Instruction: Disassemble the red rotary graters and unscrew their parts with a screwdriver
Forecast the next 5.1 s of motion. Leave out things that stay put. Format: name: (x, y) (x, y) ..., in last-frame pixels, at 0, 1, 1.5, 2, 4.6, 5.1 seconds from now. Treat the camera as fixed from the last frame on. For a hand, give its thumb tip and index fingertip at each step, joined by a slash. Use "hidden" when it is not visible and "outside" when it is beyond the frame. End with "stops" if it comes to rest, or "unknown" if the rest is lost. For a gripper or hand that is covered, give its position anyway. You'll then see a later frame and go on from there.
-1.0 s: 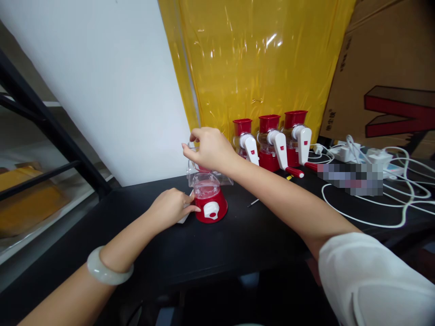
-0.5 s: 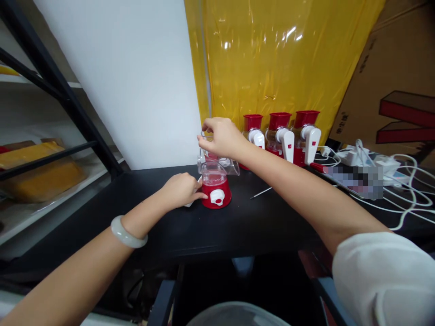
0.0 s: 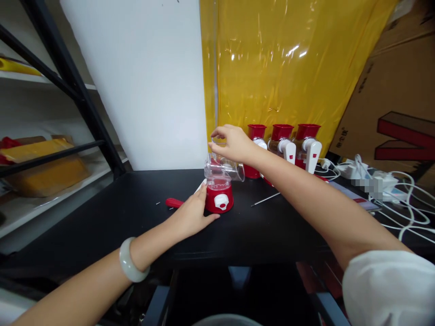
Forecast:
red grater base with white knob: (220, 198) (232, 200) (232, 201) (231, 201) (156, 168) (132, 172)
clear plastic grater housing: (221, 168) (235, 164) (234, 167) (234, 165) (235, 184) (232, 183)
left hand: (217, 213)/(214, 183) (223, 199)/(241, 186) (224, 200)/(242, 186) (225, 199)/(238, 190) (170, 168)/(154, 163) (138, 174)/(134, 161)
right hand: (210, 145)/(212, 140) (228, 146)/(225, 140) (230, 154)/(227, 133) (237, 154)/(227, 131) (232, 168)/(237, 155) (230, 171)/(235, 156)

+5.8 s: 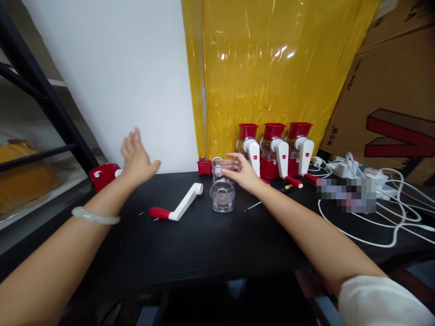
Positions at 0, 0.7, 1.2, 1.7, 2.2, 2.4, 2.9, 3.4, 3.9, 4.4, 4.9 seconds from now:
clear plastic grater housing: (222, 188) (219, 184) (222, 193) (222, 196) (217, 193) (217, 195) (215, 204) (215, 201) (218, 202) (207, 188) (191, 170)
black and yellow screwdriver: (283, 190) (283, 190) (283, 190) (283, 190) (283, 190) (283, 190) (283, 190) (283, 190) (274, 193) (276, 199) (257, 133)
left hand: (166, 164)/(138, 134) (227, 217)/(209, 167) (219, 215)/(228, 183) (221, 214)/(219, 175) (215, 196)/(213, 170) (217, 197)/(214, 171) (221, 207)/(222, 184) (221, 209)/(225, 185) (223, 212)/(224, 180) (214, 202)/(210, 169) (206, 180)/(196, 157)
right hand: (221, 173)/(227, 158) (221, 162)/(237, 155) (221, 161)/(229, 161) (225, 163)/(216, 174) (220, 174)/(216, 178) (220, 175)/(218, 181) (220, 183)/(219, 182) (282, 171)/(278, 170) (293, 192)/(282, 186) (298, 199)/(290, 194) (273, 147)/(272, 141)

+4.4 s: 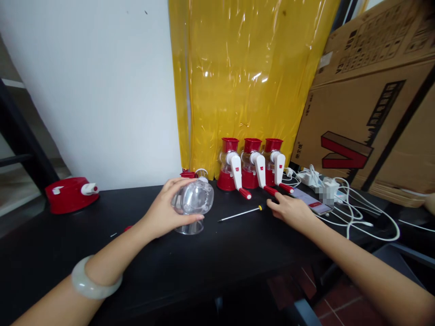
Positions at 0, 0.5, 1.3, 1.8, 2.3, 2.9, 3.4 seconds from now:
clear plastic grater housing: (193, 203) (176, 185) (187, 206) (201, 201) (205, 203) (212, 198) (198, 199)
black and yellow screwdriver: (257, 209) (238, 152) (241, 170) (238, 172) (240, 168) (245, 167) (241, 173)
left hand: (200, 216)/(196, 183) (191, 195)/(182, 171) (195, 200)/(197, 183) (204, 185)/(192, 185) (195, 216)/(202, 184) (204, 199)/(196, 187) (197, 196)/(192, 180)
right hand: (277, 208)/(270, 204) (253, 162)/(252, 157) (260, 161)/(256, 169) (256, 163)/(255, 172) (259, 162)/(257, 172) (263, 160)/(261, 169) (260, 164)/(258, 170)

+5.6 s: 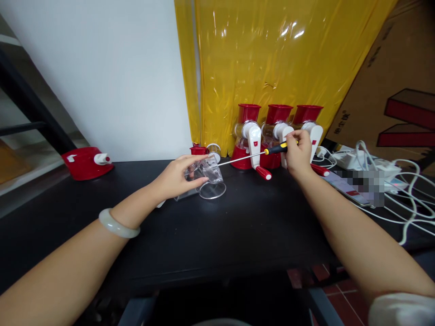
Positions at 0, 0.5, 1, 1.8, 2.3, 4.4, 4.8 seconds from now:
right hand: (288, 134)/(289, 137) (298, 130)/(290, 134) (282, 134)/(289, 135) unknown

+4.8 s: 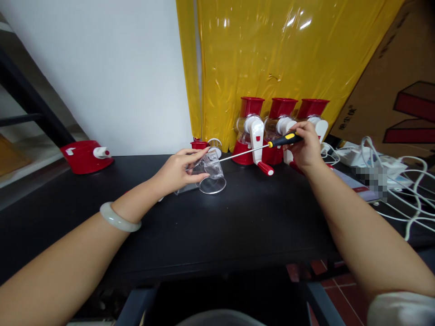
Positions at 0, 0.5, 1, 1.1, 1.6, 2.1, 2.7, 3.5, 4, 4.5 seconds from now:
right hand: (299, 124)/(295, 130) (294, 128)/(296, 134) (304, 120)/(294, 136) (295, 124)/(295, 135) (301, 123)/(293, 133) (294, 127)/(295, 133) (290, 130)/(295, 131) (303, 121)/(294, 133) (288, 130)/(293, 132) (289, 127)/(291, 135)

